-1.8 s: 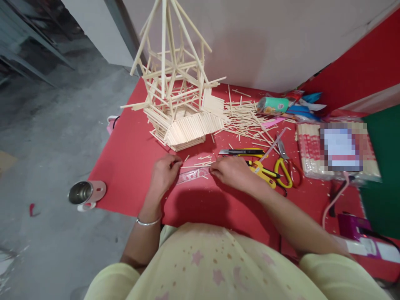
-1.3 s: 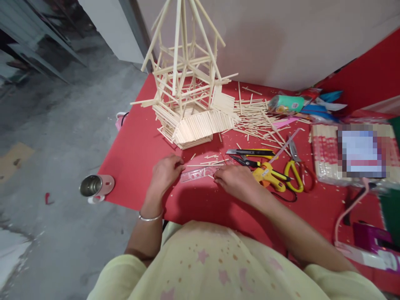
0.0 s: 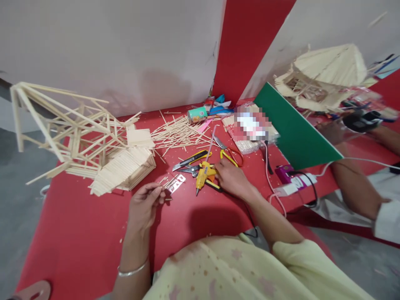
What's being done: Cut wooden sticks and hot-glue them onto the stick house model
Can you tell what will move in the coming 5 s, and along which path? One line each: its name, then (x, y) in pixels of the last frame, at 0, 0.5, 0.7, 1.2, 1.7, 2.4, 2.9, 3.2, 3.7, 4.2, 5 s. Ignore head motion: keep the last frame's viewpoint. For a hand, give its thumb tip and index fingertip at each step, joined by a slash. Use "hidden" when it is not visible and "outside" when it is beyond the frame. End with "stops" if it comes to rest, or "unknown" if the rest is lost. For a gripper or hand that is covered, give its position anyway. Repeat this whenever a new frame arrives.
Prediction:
yellow hot glue gun: (204, 174) (225, 165) (233, 161) stops
black and yellow cutting snips: (194, 171) (194, 171) (194, 171) (197, 173) (192, 180) (184, 188) (187, 186) (189, 185) (200, 180) (198, 179) (194, 179)
thin wooden stick: (164, 185) (167, 183) (170, 179) (168, 173) (165, 173) (162, 176) (166, 175) (167, 176) (179, 192) (183, 186) (176, 169)
left hand: (161, 188)/(159, 186) (168, 183)/(165, 180) (170, 180)/(168, 177) (168, 174)/(166, 170) (164, 176)/(164, 172) (163, 175)/(164, 178) (166, 175)/(165, 175) (168, 177)/(168, 175) (178, 189)/(181, 189) (183, 185)/(183, 187) (183, 170)/(180, 169)
right hand: (217, 173)/(215, 171) (236, 164)/(231, 159) (246, 155)/(240, 153) (209, 188)/(204, 164) (201, 193)/(202, 178) (192, 209)/(185, 181) unknown

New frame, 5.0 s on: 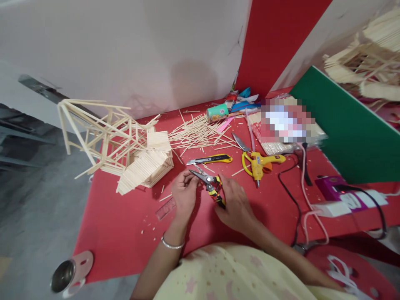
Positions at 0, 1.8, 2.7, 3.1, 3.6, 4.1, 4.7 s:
black and yellow cutting snips: (210, 184) (214, 178) (189, 189) stops
yellow and black utility knife: (210, 159) (210, 159) (210, 159) (210, 159) (210, 159) (203, 163) (208, 176)
thin wooden stick: (191, 173) hidden (204, 170) (198, 174) (197, 176) (193, 174) (189, 177)
left hand: (198, 175)/(196, 174) (179, 158)/(189, 153) (204, 173)/(204, 171) (198, 174)/(198, 174) (198, 178)/(201, 181) (191, 174)/(196, 176) (187, 175)/(192, 177)
right hand: (221, 204)/(219, 174) (221, 188)/(225, 171) (209, 171)/(208, 170) (203, 180)/(197, 174) (198, 176)/(196, 176) (210, 164)/(206, 161) (210, 180)/(206, 170)

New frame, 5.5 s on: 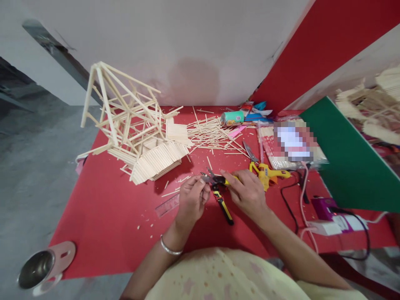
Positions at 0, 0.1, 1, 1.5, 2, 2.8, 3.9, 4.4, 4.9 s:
yellow and black utility knife: (223, 180) (235, 167) (224, 183) (225, 183) (251, 166) (226, 184) (226, 186) (229, 181) (224, 186)
thin wooden stick: (204, 179) (204, 180) (204, 183) (205, 184) (208, 185) (206, 185) (206, 187) (206, 180) (205, 184)
right hand: (232, 181)/(222, 170) (239, 175)/(234, 165) (228, 188)/(219, 177) (231, 188)/(221, 177) (253, 173)/(249, 162) (237, 184)/(228, 174) (232, 189)/(222, 178) (234, 186)/(228, 173) (230, 191)/(220, 179)

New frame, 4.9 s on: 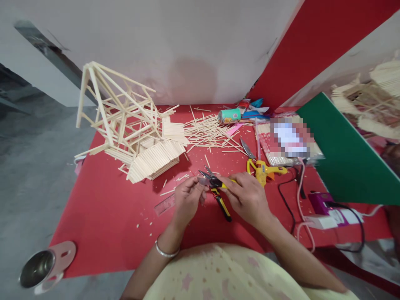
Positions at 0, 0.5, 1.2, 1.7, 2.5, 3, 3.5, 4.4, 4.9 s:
yellow hot glue gun: (263, 171) (263, 171) (263, 171) (263, 171) (263, 174) (262, 150) (220, 132) (213, 132) (213, 136)
yellow and black utility knife: (221, 183) (233, 168) (228, 166) stops
thin wooden stick: (202, 182) (202, 179) (199, 175) (206, 174) (200, 177) (187, 164) (186, 155) (186, 154) (188, 157)
left hand: (205, 181)/(206, 185) (200, 180)/(203, 184) (198, 176)/(200, 178) (208, 179)/(205, 179) (202, 183)/(199, 181) (190, 166)/(188, 166) (190, 158)/(189, 162) (191, 156)/(189, 163) (193, 159)/(191, 164)
right hand: (226, 188)/(217, 176) (234, 171)/(232, 162) (207, 177)/(203, 171) (211, 173)/(207, 176) (276, 174)/(273, 171) (269, 166)/(281, 169) (218, 144)/(231, 131) (221, 143)/(227, 132) (222, 144)/(228, 134)

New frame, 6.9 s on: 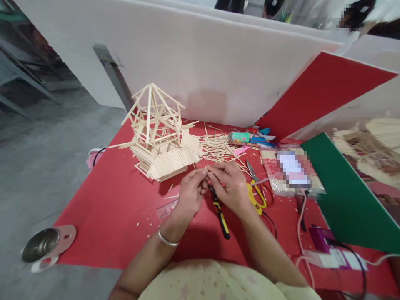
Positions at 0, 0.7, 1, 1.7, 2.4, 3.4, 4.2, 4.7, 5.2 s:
thin wooden stick: (206, 169) (210, 171) (208, 163) (202, 157) stops
left hand: (208, 171)/(207, 173) (211, 172)/(207, 175) (204, 170)/(202, 167) (197, 170)/(196, 171) (197, 169)/(196, 170) (196, 169)/(199, 164) stops
right hand: (212, 176)/(207, 168) (214, 177)/(212, 174) (212, 167)/(210, 165) (204, 160)/(202, 159) (208, 164)/(203, 157) (208, 164)/(199, 155) (210, 164)/(201, 158) stops

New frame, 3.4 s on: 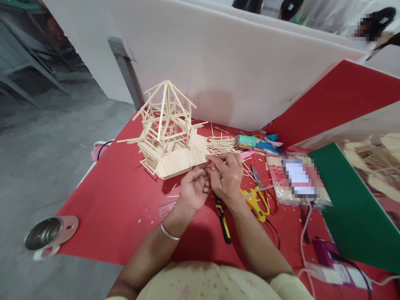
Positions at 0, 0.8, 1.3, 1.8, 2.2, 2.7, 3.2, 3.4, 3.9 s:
left hand: (203, 171)/(206, 166) (203, 172)/(207, 167) (202, 172)/(205, 167) (203, 172)/(205, 167) (202, 172)/(205, 168) (209, 171)/(205, 169) (203, 167)/(201, 183) (208, 178)/(205, 186) (199, 181)/(193, 199)
right hand: (216, 167)/(208, 156) (218, 166)/(209, 159) (217, 166)/(209, 160) (217, 167)/(209, 160) (217, 167)/(210, 160) (220, 167)/(214, 160) (227, 176)/(220, 170) (234, 193)/(228, 185) (242, 202)/(238, 196)

